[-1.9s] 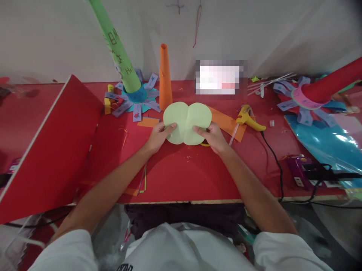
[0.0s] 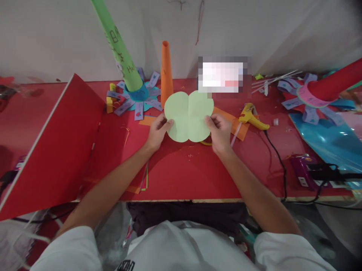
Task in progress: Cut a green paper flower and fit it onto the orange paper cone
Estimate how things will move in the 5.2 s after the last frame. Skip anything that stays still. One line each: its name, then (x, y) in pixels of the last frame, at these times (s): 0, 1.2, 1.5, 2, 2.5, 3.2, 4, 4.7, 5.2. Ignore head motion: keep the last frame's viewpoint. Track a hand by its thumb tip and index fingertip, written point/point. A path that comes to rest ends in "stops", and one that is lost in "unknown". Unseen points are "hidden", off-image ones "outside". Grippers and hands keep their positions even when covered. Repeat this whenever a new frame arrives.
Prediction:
light green paper flower: (189, 117) (188, 124) (188, 124) (189, 126) (190, 128) (190, 127) (189, 127) (188, 124) (185, 122)
left hand: (174, 120)/(173, 119) (182, 126)/(180, 124) (182, 127)/(180, 124) (180, 126)/(176, 116) (182, 128)/(179, 119) (182, 129)/(179, 118) (180, 127)/(177, 118) (179, 126)/(176, 117) (178, 124)/(173, 114)
right hand: (206, 116)/(207, 124) (192, 128)/(191, 124) (194, 127)/(192, 122) (199, 124)/(195, 119) (203, 118)/(198, 121) (207, 115)/(198, 118) (197, 125)/(193, 122) (196, 125)/(191, 124) (199, 122)/(195, 120)

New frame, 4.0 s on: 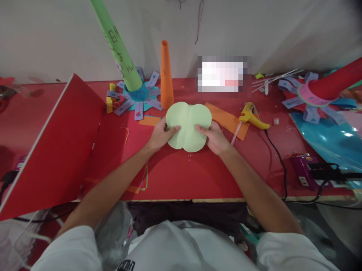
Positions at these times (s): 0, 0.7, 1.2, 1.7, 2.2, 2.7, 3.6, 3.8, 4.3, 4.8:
light green paper flower: (189, 126) (188, 123) (185, 121) (186, 119) (186, 119) (185, 119) (186, 123) (186, 124) (187, 131) (188, 122)
left hand: (180, 127)/(176, 118) (179, 126)/(176, 116) (178, 124)/(173, 113) (175, 121)/(170, 113) (175, 120)/(169, 114) (176, 124)/(172, 112) (178, 123)/(173, 115) (177, 122)/(172, 115) (175, 123)/(172, 124) (176, 122)/(173, 116)

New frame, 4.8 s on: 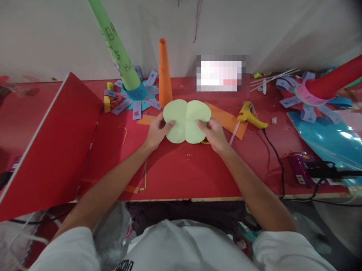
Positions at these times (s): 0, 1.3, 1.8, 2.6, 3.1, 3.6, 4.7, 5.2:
light green paper flower: (187, 121) (184, 122) (186, 133) (185, 139) (187, 138) (184, 145) (191, 135) (190, 135)
left hand: (175, 121)/(172, 116) (179, 124)/(172, 126) (176, 127)/(177, 126) (182, 131)/(180, 122) (181, 129)/(181, 127) (184, 134)/(179, 137) (182, 130)/(178, 130) (182, 131)/(180, 119)
right hand: (196, 121)/(196, 122) (195, 121)/(191, 125) (189, 125)/(188, 130) (187, 128)/(188, 132) (189, 127)/(191, 133) (185, 132)/(190, 139) (195, 120)/(198, 130) (193, 122)/(197, 131)

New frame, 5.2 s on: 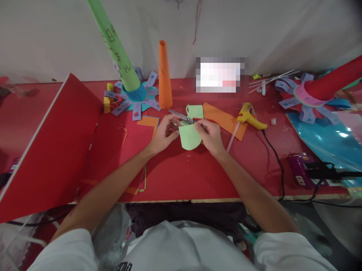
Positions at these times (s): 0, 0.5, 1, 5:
light green paper flower: (190, 136) (178, 126) (181, 123) (177, 109)
left hand: (182, 132)/(180, 120) (175, 123)/(175, 120) (172, 120)/(168, 131) (158, 116)/(155, 120)
right hand: (193, 123)/(197, 132) (190, 127)/(186, 130) (185, 132)/(189, 134) (194, 122)/(192, 116)

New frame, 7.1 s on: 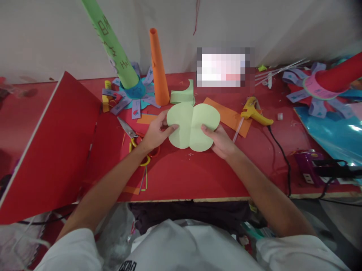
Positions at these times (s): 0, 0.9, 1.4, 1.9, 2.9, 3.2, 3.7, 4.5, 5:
light green paper flower: (192, 126) (189, 133) (188, 137) (188, 136) (186, 136) (186, 136) (186, 136) (187, 140) (187, 140)
orange paper cone: (158, 69) (158, 69) (158, 69) (158, 69) (158, 71) (156, 50) (189, 105) (188, 113) (188, 114)
left hand: (178, 127)/(175, 112) (178, 124)/(168, 101) (182, 136)/(188, 128) (182, 136)/(188, 128) (166, 83)/(157, 75) (172, 85)/(163, 69) (194, 129)/(197, 114) (209, 122)/(202, 110) (209, 120)/(199, 113)
right hand: (201, 125)/(194, 123) (197, 129)/(201, 119) (195, 137)/(186, 139) (196, 137)/(186, 139) (193, 139)/(187, 140) (194, 137)/(188, 140) (207, 124)/(203, 122) (196, 134)/(194, 135) (196, 134)/(194, 136)

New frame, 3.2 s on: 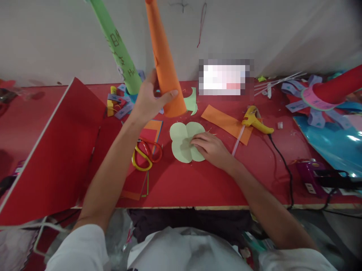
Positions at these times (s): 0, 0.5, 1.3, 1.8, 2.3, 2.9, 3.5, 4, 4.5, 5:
orange paper cone: (165, 62) (193, 113) (194, 121) (193, 121) (197, 123) (197, 122) (196, 122) (204, 123) (200, 127) (199, 127)
left hand: (178, 93)/(169, 78) (198, 135)/(200, 121) (214, 130)/(205, 118) (213, 128)/(203, 120) (217, 137)/(203, 123) (219, 131)/(202, 120) (216, 136)/(202, 120) (221, 129)/(227, 73) (209, 114)/(224, 104) (206, 120)/(224, 97)
right hand: (197, 143)/(190, 146) (210, 131)/(206, 129) (199, 140)/(196, 141) (199, 140)/(196, 142) (196, 142)/(196, 131) (195, 144)/(194, 133) (211, 132)/(202, 128) (213, 130)/(204, 127) (207, 132)/(202, 125) (206, 133)/(201, 126)

